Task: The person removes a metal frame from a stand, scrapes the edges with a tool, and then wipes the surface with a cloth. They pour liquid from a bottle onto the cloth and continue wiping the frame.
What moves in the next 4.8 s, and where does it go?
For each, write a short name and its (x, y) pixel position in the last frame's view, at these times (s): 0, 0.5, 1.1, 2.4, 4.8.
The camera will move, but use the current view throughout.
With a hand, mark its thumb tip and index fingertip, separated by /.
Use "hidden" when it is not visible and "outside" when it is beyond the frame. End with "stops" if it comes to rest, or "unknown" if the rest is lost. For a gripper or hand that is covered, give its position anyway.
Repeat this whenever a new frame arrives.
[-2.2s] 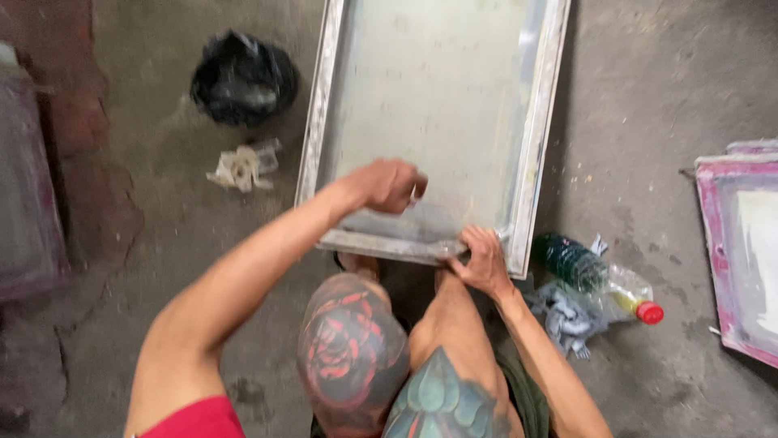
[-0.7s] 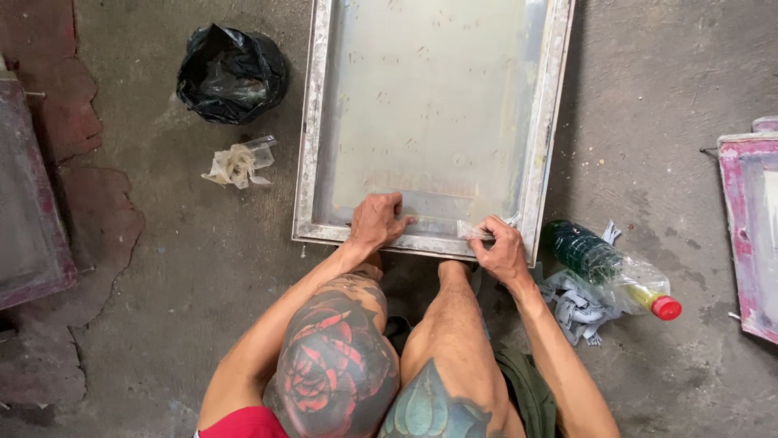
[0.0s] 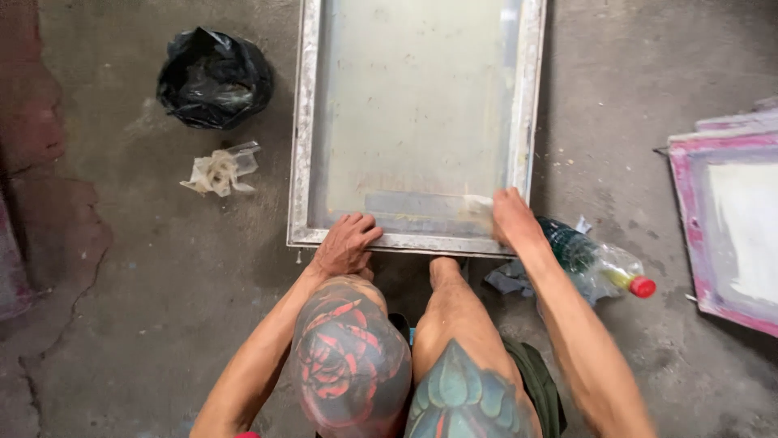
long strip of clear tape: (481, 202) (485, 174) (479, 193) outside outside
left hand: (369, 253)/(376, 238) (372, 248)/(380, 237) (509, 245)/(531, 228) (493, 264)/(519, 237) (468, 76)/(461, 48)
right hand: (498, 214)/(499, 205) (502, 189)/(504, 183) (502, 190)/(498, 196) outside outside

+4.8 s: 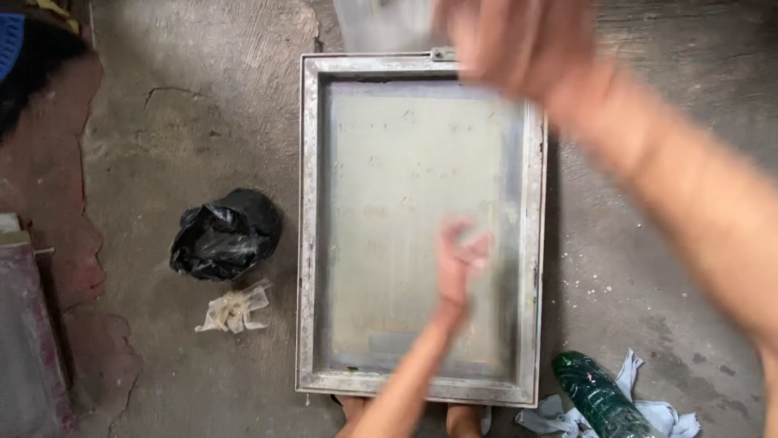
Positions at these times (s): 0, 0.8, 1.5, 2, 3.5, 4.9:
metal screen-printing frame: (422, 229) (422, 229) (422, 229) (422, 229) hidden outside
long strip of clear tape: (407, 36) (195, 313) (230, 323) (211, 343) hidden hidden
left hand: (459, 259)/(454, 216) (195, 328)/(171, 282) (222, 341)/(216, 327) (301, 271)/(295, 258) unknown
right hand: (437, 61)/(435, 72) (378, 188)/(376, 186) (405, 140)/(403, 140) (339, 165)/(339, 159) outside unknown

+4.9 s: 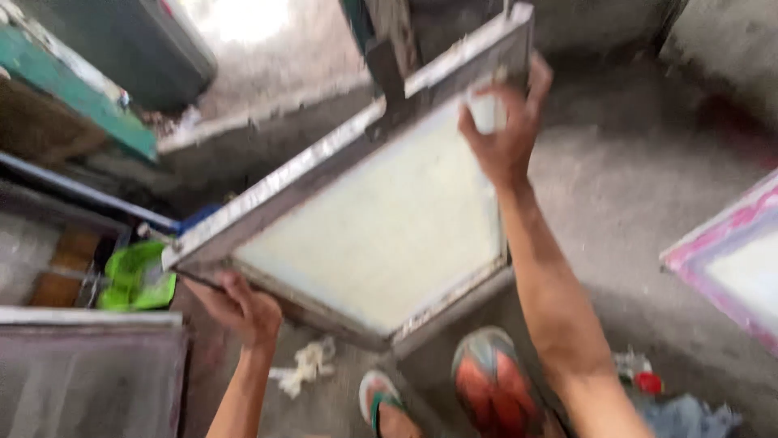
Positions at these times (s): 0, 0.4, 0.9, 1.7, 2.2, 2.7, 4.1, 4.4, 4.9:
metal screen-printing frame: (383, 213) (383, 221) (382, 225) (383, 222) (382, 219) (382, 224) (389, 222) (390, 229) (390, 229)
left hand: (227, 278)/(176, 271) (229, 282)/(181, 276) (230, 283)/(182, 277) (228, 284)/(180, 280) (226, 284)/(176, 277) (229, 286)/(179, 279) (448, 136)/(384, 146) (447, 137)/(382, 145) (450, 145)/(386, 146)
right hand: (463, 106)/(471, 106) (458, 113)/(467, 110) (467, 109)/(468, 110) (469, 110)/(477, 108) (465, 119)/(479, 109) (474, 108)/(481, 106) (497, 100)/(501, 102) (479, 121)/(491, 111) (496, 118)/(491, 127)

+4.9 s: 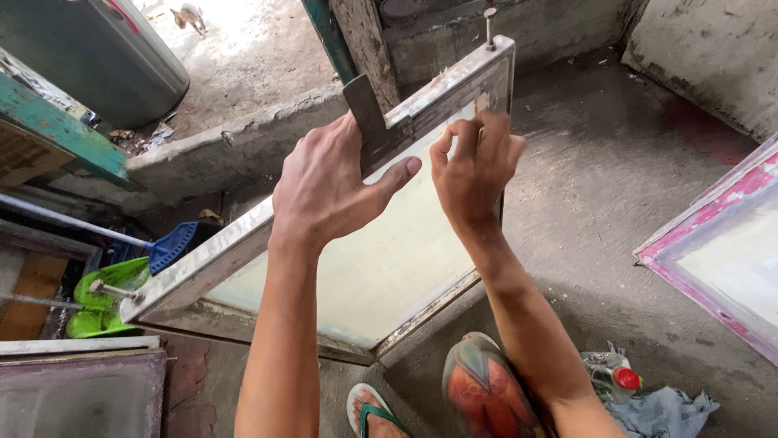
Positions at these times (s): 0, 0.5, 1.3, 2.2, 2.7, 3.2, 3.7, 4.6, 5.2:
metal screen-printing frame: (365, 243) (350, 245) (347, 250) (337, 257) stops
short strip of yellowish tape: (483, 107) (485, 104) (487, 102) (493, 107) (495, 101) (497, 101) (497, 106) (496, 96) (489, 126)
left hand: (417, 159)/(353, 161) (410, 161)/(373, 111) (402, 171)/(369, 99) (400, 178)/(369, 92) (389, 183)/(369, 101) (381, 188)/(367, 98) (372, 180)/(371, 101) (368, 179)/(372, 99) (368, 167)/(377, 119)
right hand: (464, 128)/(459, 137) (468, 130)/(470, 134) (458, 127)/(461, 139) (440, 136)/(457, 134) (449, 137)/(457, 134) (463, 132)/(465, 144) (467, 138)/(457, 145) (453, 127)/(461, 136) (465, 133)/(468, 122)

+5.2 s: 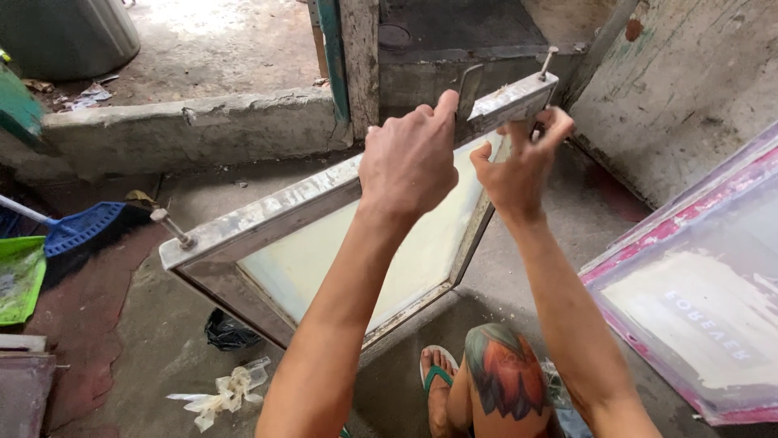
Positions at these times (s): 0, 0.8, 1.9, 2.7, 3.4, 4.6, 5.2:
metal screen-printing frame: (377, 237) (380, 233) (380, 232) (384, 232) (390, 232) (388, 235) (397, 230)
short strip of yellowish tape: (503, 144) (508, 137) (513, 145) (515, 132) (521, 142) (512, 136) (517, 129)
left hand: (428, 151)/(444, 108) (425, 155)/(442, 106) (426, 162)/(442, 99) (420, 159)/(439, 107) (421, 161)/(438, 94) (434, 160)/(439, 101) (434, 162)/(431, 98)
right hand: (494, 142)/(508, 131) (501, 143)/(491, 141) (487, 129)/(503, 133) (507, 134)/(503, 136) (486, 119)/(504, 124) (485, 132)/(508, 129) (526, 120)/(517, 147)

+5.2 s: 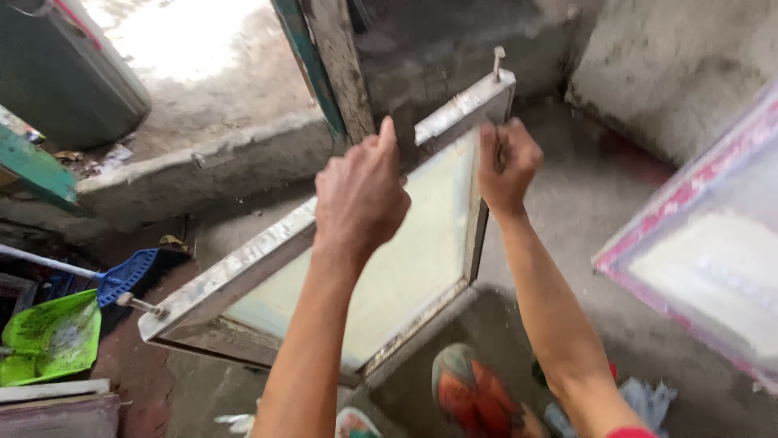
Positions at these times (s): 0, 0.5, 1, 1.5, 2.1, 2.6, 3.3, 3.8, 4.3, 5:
metal screen-printing frame: (371, 258) (373, 249) (381, 230) (352, 228) (332, 203) (343, 218) (353, 233) (386, 280) (399, 295) (389, 299)
short strip of yellowish tape: (486, 134) (487, 161) (464, 323) (368, 380) outside hidden hidden hidden hidden hidden
left hand: (397, 186)/(385, 125) (401, 186)/(391, 129) (382, 166)/(375, 137) (342, 174)/(318, 169) (338, 152)/(338, 165) unknown
right hand: (493, 124)/(490, 151) (508, 170)/(497, 183) (482, 321)/(483, 330) (381, 374)/(380, 376) outside/(258, 437) (389, 379)/(389, 384) (478, 265)/(480, 288) (492, 307)/(502, 332) (491, 330)/(495, 339) (541, 436)/(534, 417)

